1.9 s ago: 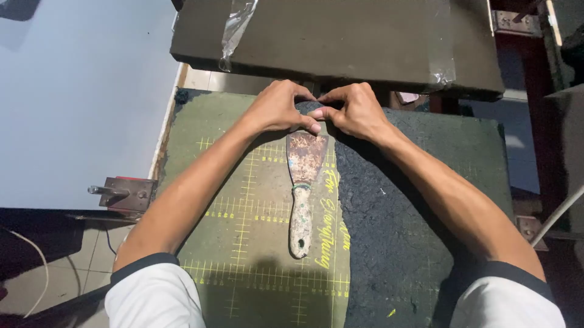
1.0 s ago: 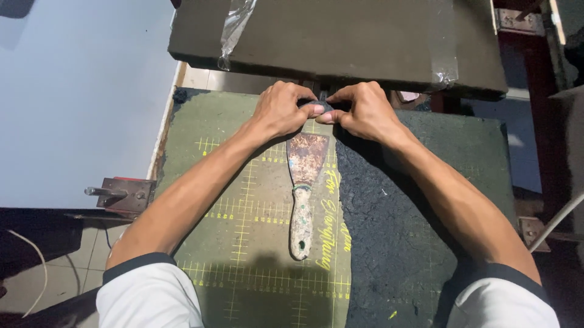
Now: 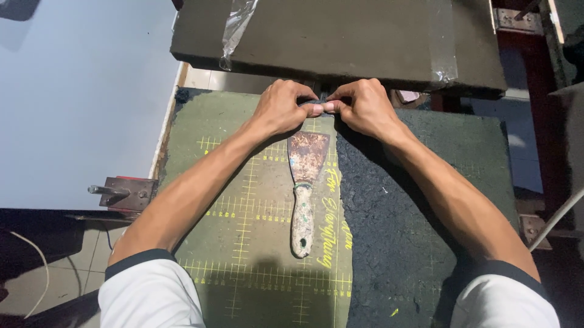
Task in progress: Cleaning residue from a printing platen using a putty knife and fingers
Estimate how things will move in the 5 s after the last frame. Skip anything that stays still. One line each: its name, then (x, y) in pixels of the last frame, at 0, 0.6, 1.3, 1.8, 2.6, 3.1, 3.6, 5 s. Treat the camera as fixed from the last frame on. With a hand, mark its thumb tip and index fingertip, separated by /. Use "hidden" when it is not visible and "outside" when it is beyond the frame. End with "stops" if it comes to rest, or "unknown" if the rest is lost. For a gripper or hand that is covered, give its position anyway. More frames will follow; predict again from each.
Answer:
scrap of dark rubbery residue: (318, 103) (317, 104) (314, 105) (318, 102) (322, 105) (304, 103) (301, 100) hidden
left hand: (320, 108)/(317, 101) (317, 103)/(317, 104) (316, 129)/(315, 99) (319, 109)/(318, 101) (317, 101)/(315, 107) (304, 67)/(315, 87) (305, 71)/(314, 81) (301, 66)/(314, 80)
right hand: (326, 103)/(329, 100) (312, 114)/(328, 102) (319, 118)/(327, 103) (325, 107)/(329, 103) (334, 104)/(325, 85) (303, 119)/(316, 102) (304, 106)/(315, 99) (303, 100)/(309, 101)

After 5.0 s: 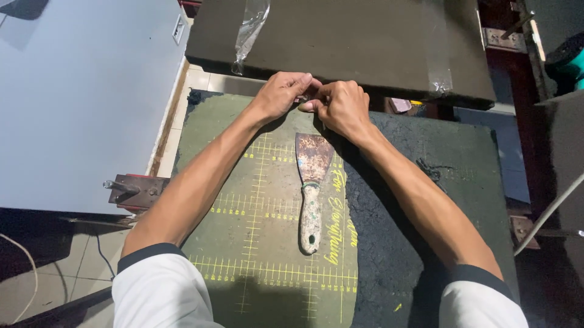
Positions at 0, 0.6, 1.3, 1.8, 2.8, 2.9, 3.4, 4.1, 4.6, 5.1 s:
left hand: (312, 71)/(323, 85) (304, 61)/(324, 86) (303, 64)/(321, 85) (305, 62)/(323, 86) (308, 64)/(324, 85) (304, 64)/(323, 86) stops
right hand: (311, 104)/(317, 105) (293, 112)/(309, 103) (309, 100)/(311, 102) (297, 111)/(307, 103) (310, 91)/(312, 103) (298, 107)/(309, 104) (302, 100)/(311, 106) (286, 104)/(312, 107) (296, 96)/(313, 106) (298, 93)/(312, 104)

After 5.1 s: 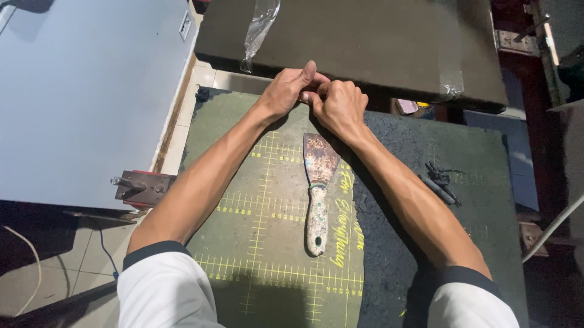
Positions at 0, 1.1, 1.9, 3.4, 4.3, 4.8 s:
left hand: (313, 63)/(331, 94) (311, 62)/(333, 87) (312, 61)/(333, 88) (313, 57)/(332, 83) (311, 62)/(329, 82) (317, 69)/(334, 85)
right hand: (307, 92)/(321, 103) (303, 89)/(322, 103) (305, 89)/(321, 105) (300, 102)/(316, 103) (317, 97)/(316, 98) (308, 105)/(320, 102)

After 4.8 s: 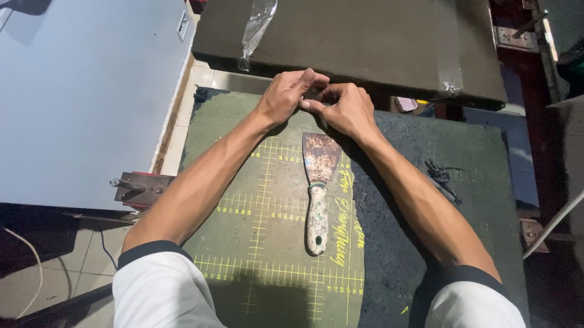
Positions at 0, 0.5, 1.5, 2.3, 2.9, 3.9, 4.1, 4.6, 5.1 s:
scrap of dark rubbery residue: hidden hidden hidden (329, 105) (329, 103) (329, 101) (333, 104) (359, 104) (364, 120)
left hand: (314, 67)/(331, 83) (316, 71)/(331, 78) (316, 68)/(334, 78) (310, 63)/(331, 78) (315, 67)/(331, 79) (318, 66)/(331, 79) (318, 69)/(331, 80) (330, 93)/(337, 91) (326, 102)/(326, 99)
right hand: (306, 104)/(318, 100) (319, 98)/(321, 104) (325, 93)/(323, 96) (322, 114)/(317, 99) (331, 108)/(332, 101) (332, 102)/(337, 102) (338, 101)/(343, 102) (360, 100)/(351, 96) (367, 112)/(365, 111)

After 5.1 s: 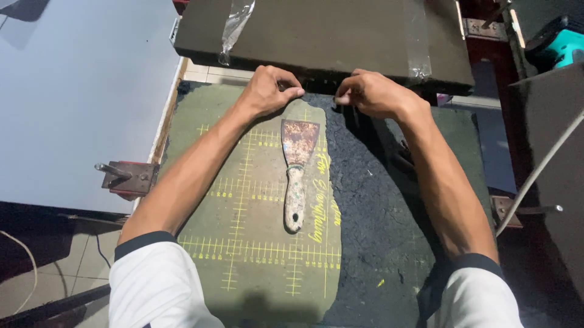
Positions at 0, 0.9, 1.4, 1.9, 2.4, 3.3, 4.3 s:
scrap of dark rubbery residue: (339, 107) (406, 153) hidden hidden hidden hidden hidden
left hand: (302, 91)/(302, 88) (318, 97)/(303, 84) (311, 192)/(308, 174) (324, 271)/(335, 237) (322, 286)/(336, 252) (309, 320)/(338, 259) (314, 317)/(338, 250)
right hand: (340, 99)/(339, 99) (409, 158)/(429, 153) (408, 173)/(409, 162) (349, 302)/(330, 268) outside/(335, 292) outside/(341, 290) (359, 311)/(338, 261)

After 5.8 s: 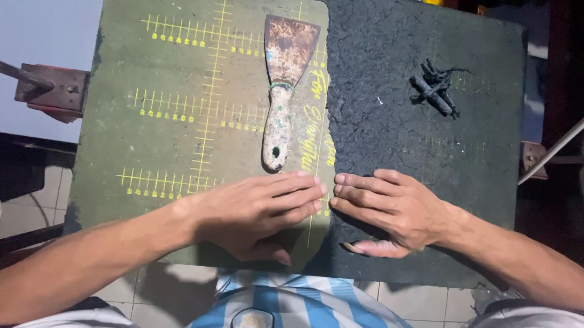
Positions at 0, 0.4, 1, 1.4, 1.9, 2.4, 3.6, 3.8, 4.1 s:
left hand: (292, 265)/(318, 207) (293, 260)/(319, 208) (294, 255)/(319, 205) (294, 251)/(318, 206) (297, 254)/(318, 205) (294, 250)/(319, 207) (286, 182)/(296, 149) (289, 188)/(295, 152) (288, 207)/(307, 135)
right hand: (352, 247)/(333, 203) (353, 248)/(331, 208) (353, 247)/(330, 216) (349, 246)/(334, 219) (351, 246)/(337, 237) (350, 275)/(335, 244) (355, 258)/(356, 241) (375, 226)/(389, 222) (434, 220)/(419, 192)

